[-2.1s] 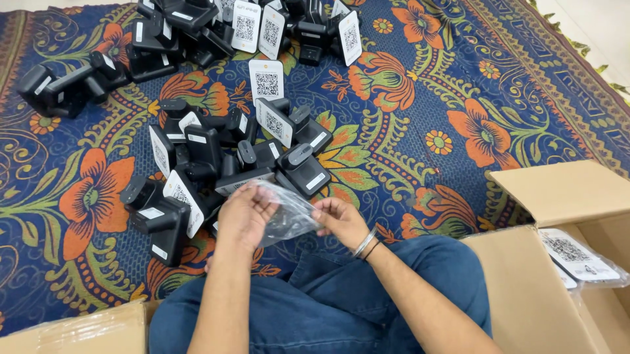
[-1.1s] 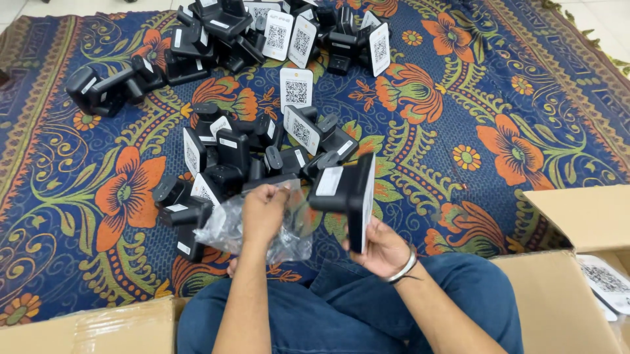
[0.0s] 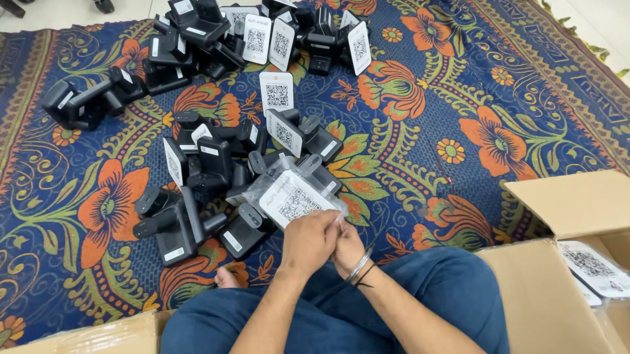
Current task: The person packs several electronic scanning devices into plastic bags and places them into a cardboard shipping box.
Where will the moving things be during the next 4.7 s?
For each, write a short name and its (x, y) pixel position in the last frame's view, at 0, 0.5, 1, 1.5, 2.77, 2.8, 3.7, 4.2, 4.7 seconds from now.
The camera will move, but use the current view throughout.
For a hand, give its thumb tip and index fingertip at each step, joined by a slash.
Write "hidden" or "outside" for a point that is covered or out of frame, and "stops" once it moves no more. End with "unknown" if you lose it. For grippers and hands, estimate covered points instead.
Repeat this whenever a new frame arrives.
black QR code scanning device: (295, 203) (329, 182) (276, 184) (273, 183) (334, 214) (332, 215) (624, 300) outside outside
clear plastic bag: (287, 197) (331, 196) (285, 194) (296, 199) (339, 224) (338, 225) (629, 316) outside outside
left hand: (335, 222)/(337, 216) (313, 200)/(322, 213) (283, 193)/(291, 191) (280, 192)/(284, 189) (314, 226)/(304, 224) (314, 226)/(305, 225) (516, 232)/(544, 241) (617, 306)/(617, 275) (600, 305)/(589, 290)
right hand: (326, 226)/(320, 224) (338, 210)/(336, 195) (319, 238)/(316, 234) (347, 208)/(354, 195) (336, 221)/(343, 199) (335, 222)/(343, 202) (625, 317)/(576, 269) outside outside

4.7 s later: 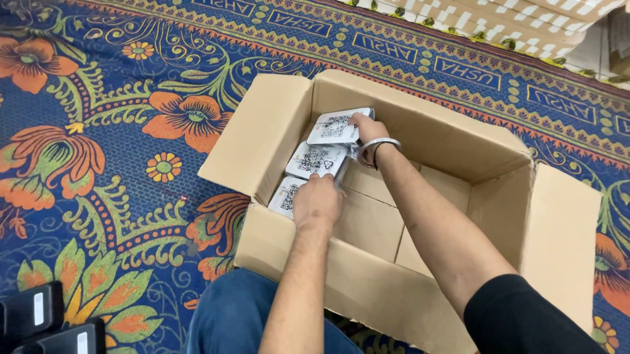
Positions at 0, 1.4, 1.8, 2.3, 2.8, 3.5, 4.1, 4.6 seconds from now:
black QR code scanning device: (338, 127) (264, 173) stops
clear plastic bag: (339, 131) (265, 175) stops
left hand: (338, 192)/(328, 185) outside outside outside outside outside outside outside
right hand: (350, 118)/(347, 126) outside outside outside outside outside outside outside

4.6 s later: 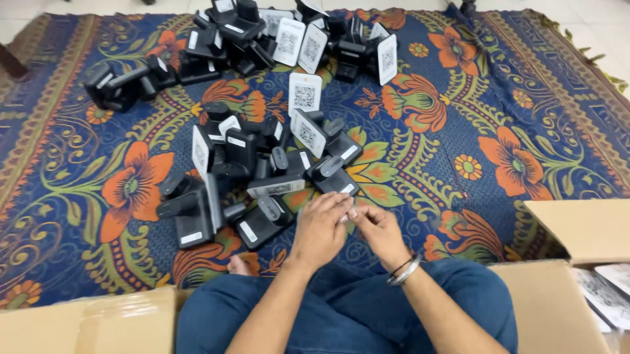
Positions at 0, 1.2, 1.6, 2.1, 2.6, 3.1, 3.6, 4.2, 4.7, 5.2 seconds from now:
black QR code scanning device: (334, 178) (334, 178) (334, 178) (334, 178) (336, 187) (338, 189) (337, 207) (341, 207) (367, 171) (339, 207)
clear plastic bag: (346, 213) (342, 243) (345, 239) (343, 231) (300, 203) (303, 196) (288, 216) (298, 216) (298, 218) (299, 238)
left hand: (342, 216)/(347, 200) (312, 220)/(313, 218) (328, 240)/(326, 230) (352, 257)/(325, 207) (278, 202)/(286, 199) (298, 183)/(284, 203) (275, 195)/(277, 194) (290, 198)/(272, 191) (285, 197)/(279, 199) (294, 203)/(299, 212)
right hand: (351, 217)/(354, 213) (367, 224)/(364, 210) (364, 217)/(358, 218) (359, 218)/(357, 216) (348, 192)/(352, 192) (339, 208)/(361, 191) (350, 211)/(360, 207) (362, 205)/(363, 212) (390, 195)/(373, 191) (362, 225)/(349, 217)

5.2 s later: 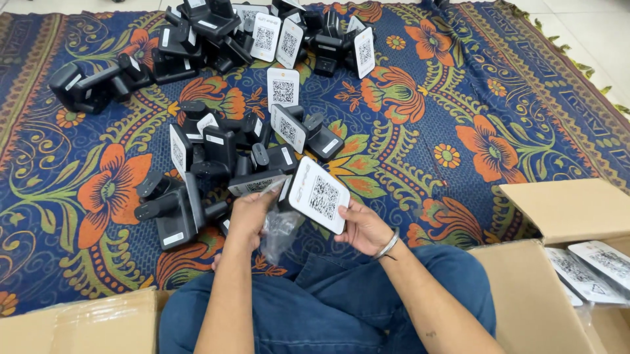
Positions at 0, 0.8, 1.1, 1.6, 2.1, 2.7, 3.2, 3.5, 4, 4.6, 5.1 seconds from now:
black QR code scanning device: (318, 195) (304, 224) (303, 199) (296, 206) (311, 187) (307, 186) (299, 190) (294, 191) (298, 190) (321, 217) (318, 216)
clear plastic bag: (280, 226) (255, 210) (266, 192) (300, 203) (318, 192) (315, 194) (311, 199) (308, 200) (312, 204) (323, 222) (321, 225)
left hand: (273, 192)/(278, 201) (282, 190)/(282, 187) (324, 209)/(325, 201) (354, 230)/(356, 224) (303, 190)/(270, 181) (314, 196)/(305, 197) (306, 199)/(311, 204) (298, 198)/(305, 201) (300, 197)/(304, 200) (316, 227)/(309, 229) (302, 222)/(293, 219)
right hand: (340, 210)/(327, 203) (325, 222)/(323, 211) (327, 213)/(327, 209) (328, 228)/(328, 216) (337, 207)/(327, 200) (321, 214)/(323, 191) (329, 216)/(328, 216) (313, 233)/(317, 230) (354, 211)/(355, 201) (337, 223)/(339, 226) (329, 223)/(327, 194)

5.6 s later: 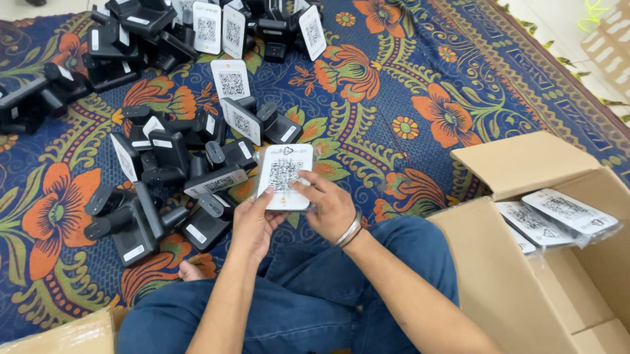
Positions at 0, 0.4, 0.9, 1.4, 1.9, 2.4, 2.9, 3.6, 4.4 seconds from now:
black QR code scanning device: (285, 177) (414, 179) outside outside (555, 299) (547, 289) (613, 292) hidden hidden
clear plastic bag: (285, 180) (409, 177) outside outside (560, 300) (549, 290) (616, 294) hidden hidden
left hand: (270, 189)/(279, 189) (381, 202)/(380, 188) (587, 292)/(588, 279) (626, 347)/(626, 340) (569, 255)/(561, 250) (576, 234)/(574, 235) (346, 160)/(346, 164) outside outside
right hand: (311, 206)/(296, 181) (405, 196)/(393, 195) outside/(623, 294) outside (561, 307)/(545, 300) (544, 289)/(572, 308) (423, 186)/(424, 176) outside outside

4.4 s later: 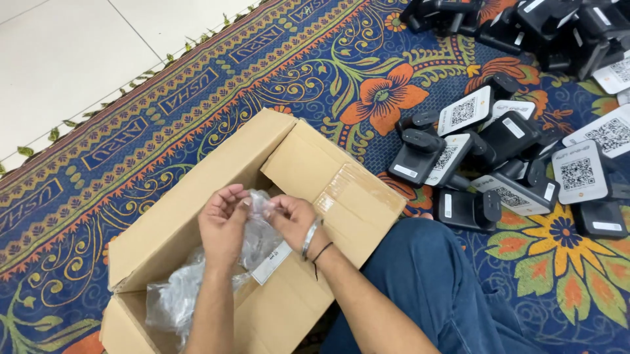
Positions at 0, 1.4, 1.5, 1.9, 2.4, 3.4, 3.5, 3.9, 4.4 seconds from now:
black QR code scanning device: (512, 195) (512, 195) (512, 195) (512, 195) (512, 195) (510, 200) (519, 207) (580, 261) (518, 305)
clear plastic bag: (256, 229) (602, 276) (584, 270) (593, 284) (582, 289) (495, 155) (504, 161) (521, 212) (528, 244)
left hand: (249, 202)/(243, 189) (587, 265)/(590, 229) (576, 263)/(587, 230) (588, 282)/(609, 260) (599, 283)/(617, 262) (482, 132)/(478, 133) (487, 135)/(485, 128) (528, 181)/(525, 176) (534, 240)/(538, 237)
right hand: (265, 215)/(265, 210) outside (601, 290)/(623, 285) (607, 295)/outside (574, 293)/(590, 293) (525, 216)/(537, 207) (533, 222)/(545, 213) (591, 283)/(608, 277) (557, 324)/(538, 297)

